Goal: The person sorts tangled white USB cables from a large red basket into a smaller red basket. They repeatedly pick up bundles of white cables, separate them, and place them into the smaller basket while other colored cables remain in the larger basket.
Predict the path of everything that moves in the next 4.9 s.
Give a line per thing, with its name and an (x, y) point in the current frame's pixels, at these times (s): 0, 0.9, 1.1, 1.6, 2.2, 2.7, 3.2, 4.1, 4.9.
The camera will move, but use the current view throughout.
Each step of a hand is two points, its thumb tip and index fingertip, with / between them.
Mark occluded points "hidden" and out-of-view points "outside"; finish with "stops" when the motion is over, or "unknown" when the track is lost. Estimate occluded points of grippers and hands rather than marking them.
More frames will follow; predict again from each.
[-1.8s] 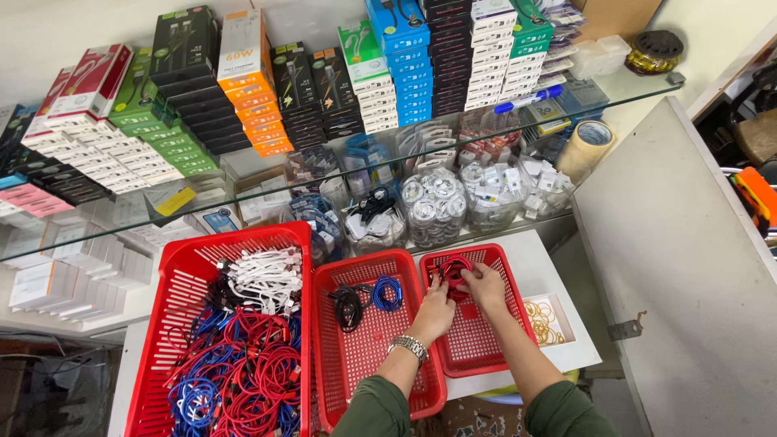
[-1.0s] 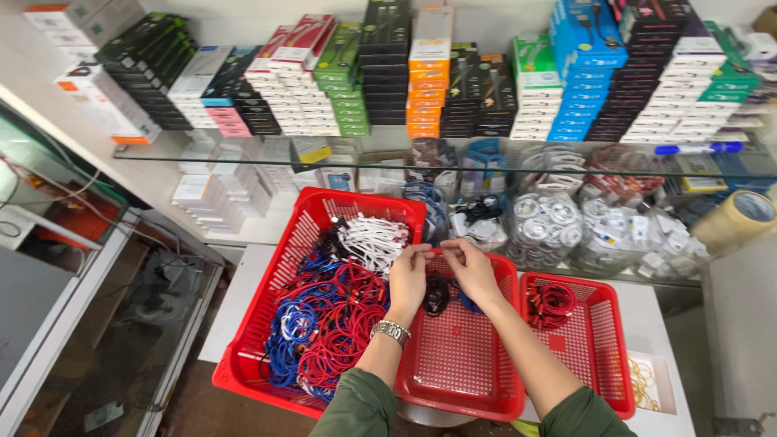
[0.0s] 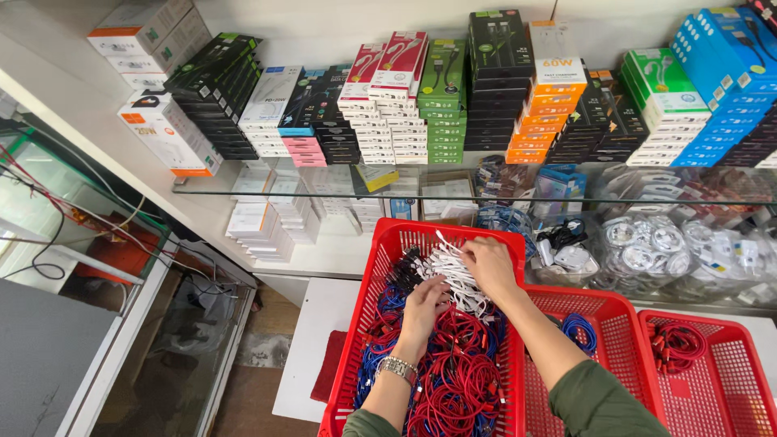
bundle of short white USB cables: (454, 261) (442, 315) (452, 290) (457, 303) (441, 319) (417, 318) (426, 289) (433, 298) (413, 325)
left hand: (436, 284)/(442, 277) (430, 291)/(438, 279) (440, 275)/(454, 262) (441, 283)/(455, 277) (425, 294)/(440, 301) (407, 292)/(419, 293) (415, 269)/(428, 274) (415, 276)/(434, 269) (396, 302)/(408, 301)
right hand: (461, 257)/(463, 253) (462, 260)/(465, 257) (469, 280)/(469, 280) (485, 306)/(484, 305) (465, 305)/(459, 307) (469, 272)/(470, 268) (442, 309)/(444, 307) (447, 293)/(446, 296) (464, 280)/(465, 267)

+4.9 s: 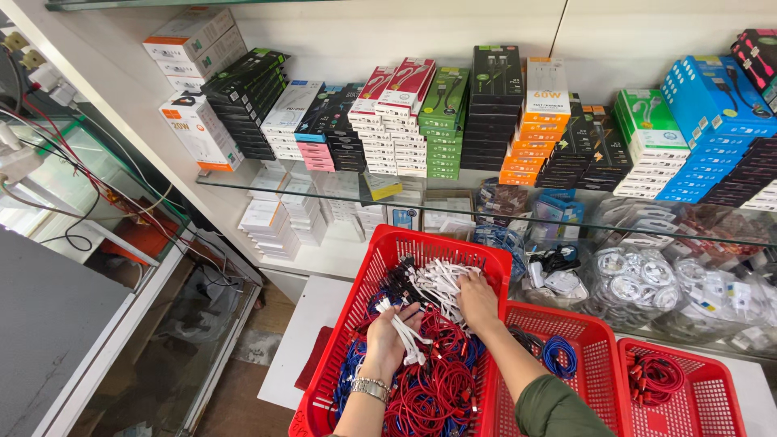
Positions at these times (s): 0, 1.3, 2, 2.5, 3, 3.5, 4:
bundle of short white USB cables: (403, 331) (419, 309) (411, 318) (427, 308) (437, 321) (397, 310) (397, 313)
left hand: (390, 307)/(400, 308) (398, 293)/(414, 295) (401, 289)/(411, 291) (424, 283)/(430, 283) (427, 292)/(439, 294) (378, 286)/(388, 286) (389, 288)/(394, 286)
right hand: (458, 294)/(460, 283) (428, 327)/(429, 322) (455, 265)/(459, 262) (439, 306)/(439, 308) (436, 302)/(443, 302) (477, 356)/(475, 349) (456, 315)/(452, 310)

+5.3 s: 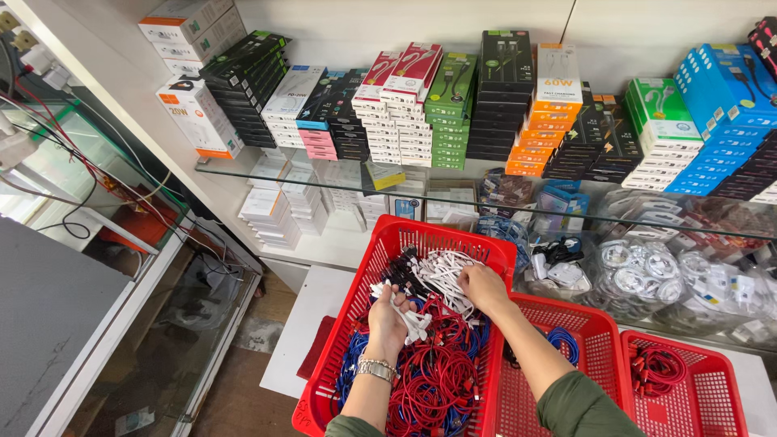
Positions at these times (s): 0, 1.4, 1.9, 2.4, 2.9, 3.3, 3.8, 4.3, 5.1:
bundle of short white USB cables: (402, 312) (433, 313) (429, 318) (430, 311) (415, 327) (425, 318) (406, 297) (359, 305) (421, 315)
left hand: (385, 286)/(396, 291) (405, 286)/(425, 291) (435, 298)/(440, 307) (444, 310)/(449, 300) (417, 295)/(422, 304) (417, 283)/(422, 289) (407, 271)/(408, 281) (350, 284)/(355, 284) (413, 277)/(424, 287)
right hand: (466, 287)/(466, 285) (448, 334)/(449, 331) (436, 295)/(436, 284) (437, 303)/(444, 295) (467, 303)/(469, 300) (453, 268)/(456, 273) (463, 307)/(460, 315) (449, 297)/(452, 299) (449, 275)/(450, 276)

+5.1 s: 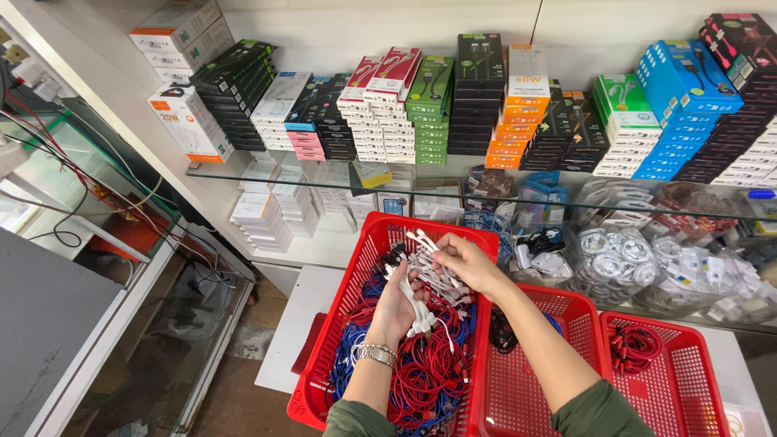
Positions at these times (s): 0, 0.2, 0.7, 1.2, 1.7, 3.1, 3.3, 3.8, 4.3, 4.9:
bundle of short white USB cables: (412, 300) (415, 285) (416, 281) (420, 277) (437, 279) (419, 285) (425, 283) (433, 291) (428, 287) (474, 322)
left hand: (402, 265)/(414, 273) (412, 264)/(426, 261) (424, 264)/(432, 265) (427, 257)/(437, 257) (443, 270)/(453, 271) (419, 264)/(425, 266) (420, 256)/(428, 259) (432, 270)/(435, 273) (425, 269)/(435, 267) (482, 305)/(484, 307)
right hand: (437, 260)/(438, 262) (433, 290)/(436, 294) (441, 251)/(446, 249) (447, 263)/(443, 253) (453, 273)/(453, 260) (445, 253)/(446, 251) (445, 259)/(443, 254) (449, 288)/(452, 277) (445, 296)/(452, 290) (466, 296)/(455, 274)

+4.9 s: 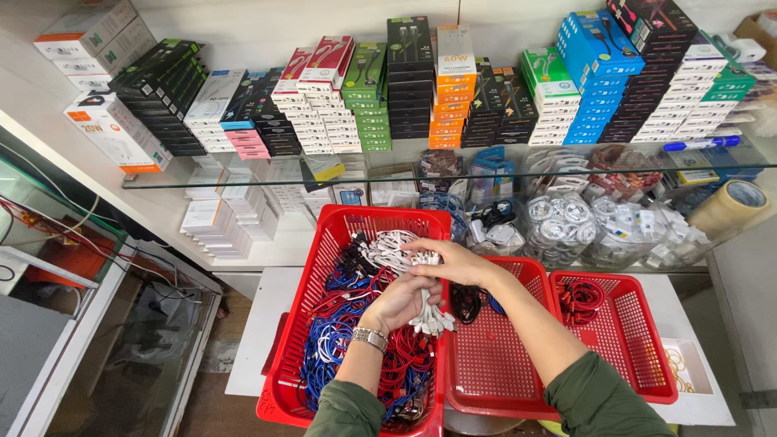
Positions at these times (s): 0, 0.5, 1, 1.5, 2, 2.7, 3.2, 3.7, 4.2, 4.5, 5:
bundle of short white USB cables: (426, 295) (446, 299) (468, 307) (513, 338) (611, 359) (623, 355) (623, 352) (630, 356) (626, 343) (573, 334) (512, 341)
yellow rubber band: hidden hidden hidden hidden hidden hidden (673, 354) (672, 353) (704, 327) (638, 330) (572, 324)
left hand: (433, 278)/(435, 279) (462, 283)/(464, 288) (489, 290)/(489, 304) (545, 332)/(544, 344) (658, 350)/(663, 360) (670, 339)/(676, 349) (675, 335)/(682, 346) (686, 342)/(690, 351) (692, 338)/(692, 345) (623, 327)/(626, 336) (558, 344)/(558, 350)
right hand: (415, 270)/(404, 251) (436, 276)/(436, 267) (473, 272)/(470, 264) (524, 311)/(535, 312) (714, 349)/(709, 348) (667, 367)/(664, 366) (678, 363)/(678, 359) (674, 358)/(675, 353) (711, 340)/(702, 319) (670, 328)/(658, 330) (583, 335)/(565, 300)

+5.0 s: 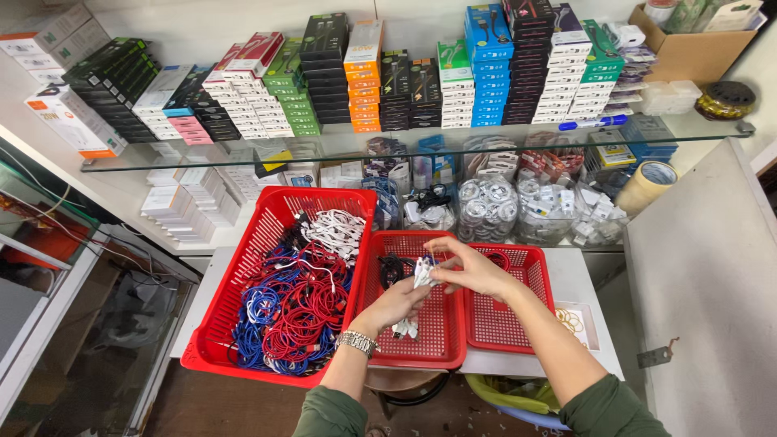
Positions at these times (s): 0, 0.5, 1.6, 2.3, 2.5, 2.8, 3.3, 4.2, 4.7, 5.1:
bundle of short white USB cables: (414, 297) (401, 292) (419, 299) (411, 349) (410, 349) (418, 350) (418, 350) (418, 350) (418, 350) hidden
yellow rubber band: (430, 267) (410, 276) hidden hidden hidden hidden hidden hidden hidden hidden
short white USB cable: hidden hidden hidden hidden hidden hidden hidden (301, 220) (267, 252) (262, 265)
left hand: (428, 289)/(431, 294) (395, 275)/(403, 283) (429, 298)/(433, 301) (391, 344)/(400, 324) (384, 347)/(389, 341) (395, 329)/(395, 315) (311, 261)/(315, 257) (284, 236)/(294, 232) (257, 237)/(275, 236) (260, 248)/(273, 246)
right hand: (435, 274)/(428, 248) (425, 276)/(434, 287) (417, 286)/(414, 266) (423, 346)/(420, 335) (426, 339)/(421, 334) (414, 326)/(413, 318) (339, 253)/(341, 249) (309, 224)/(311, 212) (305, 230)/(309, 234) (305, 225)/(312, 226)

